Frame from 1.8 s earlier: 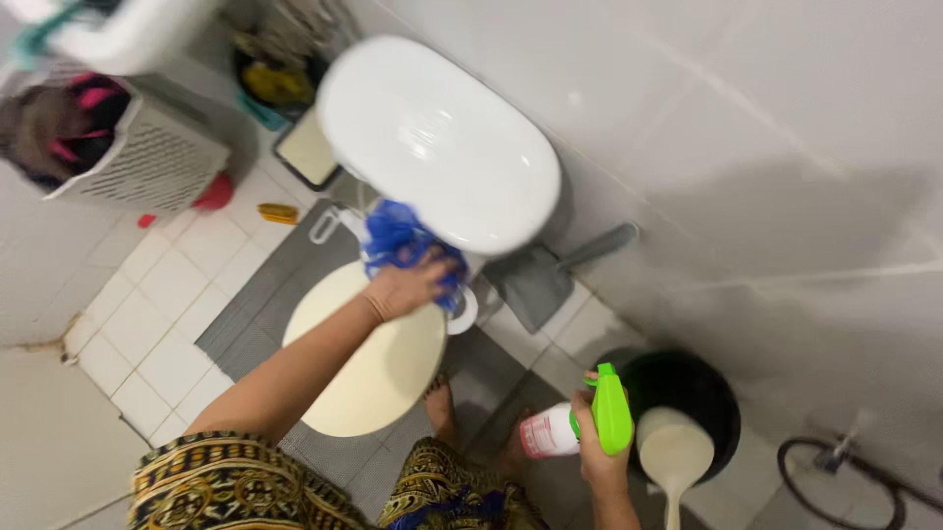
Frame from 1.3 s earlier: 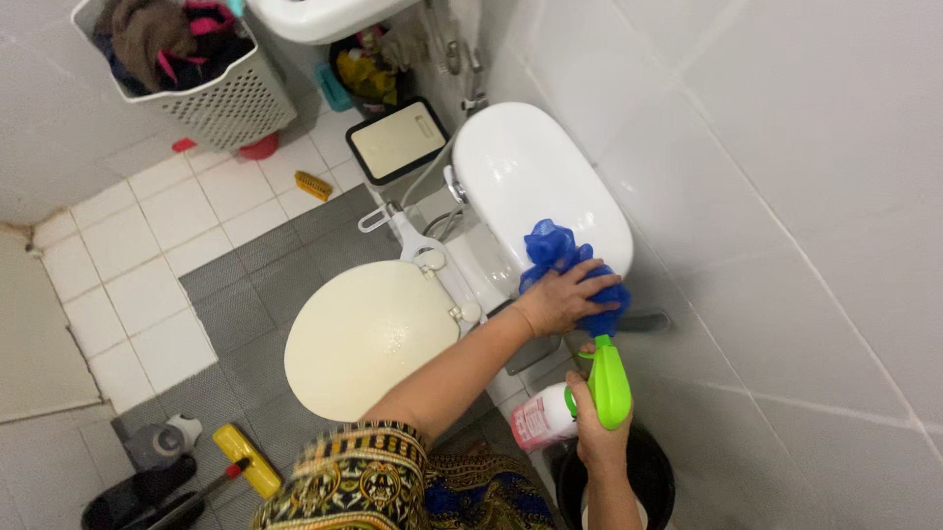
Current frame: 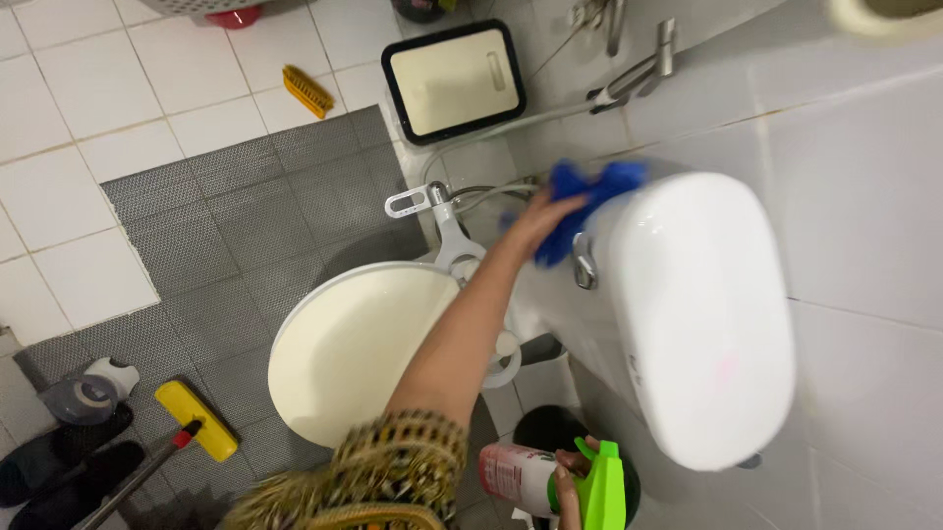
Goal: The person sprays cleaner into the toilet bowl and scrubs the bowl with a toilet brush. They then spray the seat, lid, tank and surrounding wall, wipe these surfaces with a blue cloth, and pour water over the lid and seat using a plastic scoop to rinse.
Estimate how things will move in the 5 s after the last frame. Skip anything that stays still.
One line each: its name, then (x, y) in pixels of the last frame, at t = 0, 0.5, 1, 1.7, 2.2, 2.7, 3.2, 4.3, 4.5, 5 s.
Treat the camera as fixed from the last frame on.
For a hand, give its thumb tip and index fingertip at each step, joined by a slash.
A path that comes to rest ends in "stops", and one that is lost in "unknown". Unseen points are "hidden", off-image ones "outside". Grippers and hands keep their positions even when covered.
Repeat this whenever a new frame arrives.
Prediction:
blue cloth: (582, 206) (517, 264) (478, 334) (442, 339) (309, 410) (260, 415) (531, 456) (733, 391) (714, 275) (743, 443)
spray bottle with green trigger: (548, 483) (541, 480) (545, 498) (526, 425) (518, 360) (433, 406) (453, 393) stops
left hand: (585, 204)/(583, 196) (521, 264)/(516, 238) (485, 346)/(505, 327) (437, 361)/(444, 336) (323, 428)/(312, 383) (262, 419)/(235, 388) (500, 484)/(538, 443) (609, 455)/(653, 407) (600, 426)/(635, 366) (629, 384)/(668, 333)
right hand: (569, 465)/(587, 446) (556, 467)/(577, 447) (558, 483)/(584, 457) (520, 425)/(539, 414) (501, 373)/(532, 348) (419, 434)/(451, 399) (585, 504)/(612, 474) (700, 346)/(781, 333) (667, 255)/(736, 214) (691, 412)/(752, 382)

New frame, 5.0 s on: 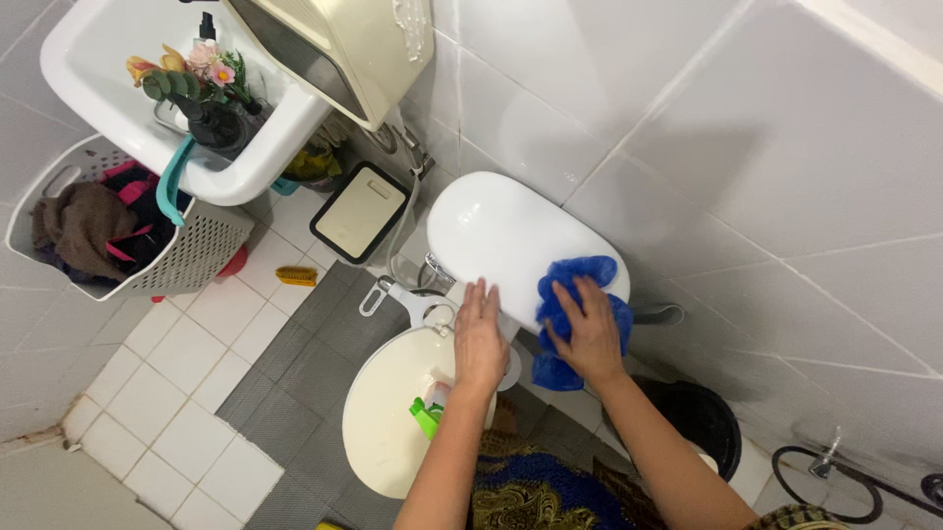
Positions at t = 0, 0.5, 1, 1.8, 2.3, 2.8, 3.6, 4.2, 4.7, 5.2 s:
blue cloth: (581, 318) (499, 207) (713, 213) (784, 146) (557, 150) (936, 188) (679, 233) (668, 249) (538, 200) (633, 308)
left hand: (487, 331)/(487, 286) (497, 336)/(504, 293) (496, 320)/(499, 283) (507, 309)/(502, 280) (510, 303)/(509, 271) (513, 313)/(510, 284) (512, 317)/(512, 280) (513, 315)/(511, 280) (508, 332)/(520, 282) (504, 331)/(516, 286)
right hand: (544, 321)/(551, 279) (477, 226)/(463, 183) (666, 241)/(641, 220) (717, 177)/(680, 148) (535, 171)/(526, 151) (812, 215)/(814, 150) (657, 248)/(632, 229) (638, 254)/(610, 231) (491, 213)/(500, 179) (613, 283)/(626, 259)

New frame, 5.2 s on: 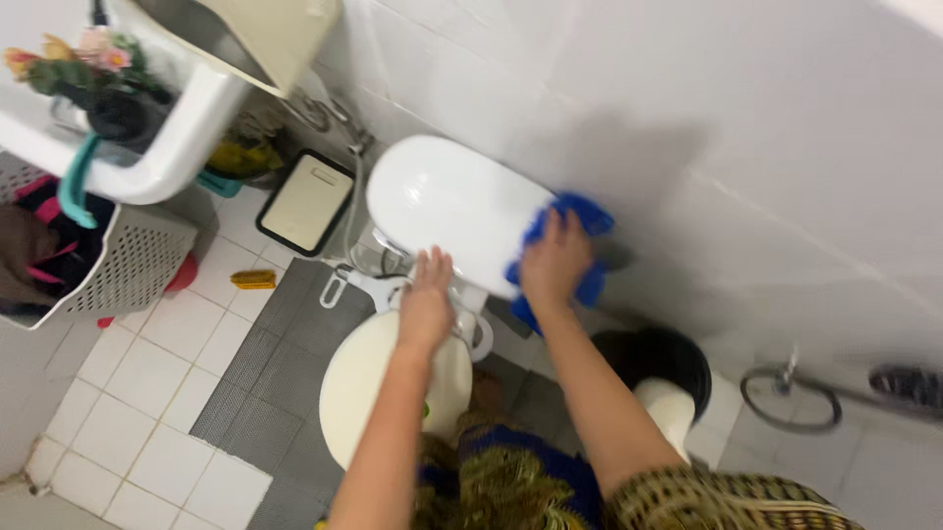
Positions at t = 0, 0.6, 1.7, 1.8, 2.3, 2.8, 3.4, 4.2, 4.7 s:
blue cloth: (561, 256) (514, 245) (516, 240) (536, 248) (416, 231) (482, 313) (470, 287) (484, 299) (414, 275)
cream plastic water scoop: (665, 412) (665, 412) (687, 407) (686, 414) (664, 393) (506, 184) (476, 183) (672, 381) (675, 415)
left hand: (441, 301)/(446, 255) (546, 277)/(518, 235) (553, 240)/(538, 210) (565, 260)/(554, 226) (461, 238)/(421, 213) (532, 295)/(514, 254) (476, 282)/(459, 248) (487, 279)/(470, 276) (396, 264)/(410, 234)
right hand: (539, 235)/(547, 209) (613, 373)/(619, 358) (696, 412)/(709, 400) (691, 408)/(703, 398) (691, 394)/(690, 383) (522, 251)/(504, 250) (376, 240)/(345, 243) (677, 432)/(679, 417) (669, 432)/(682, 423)

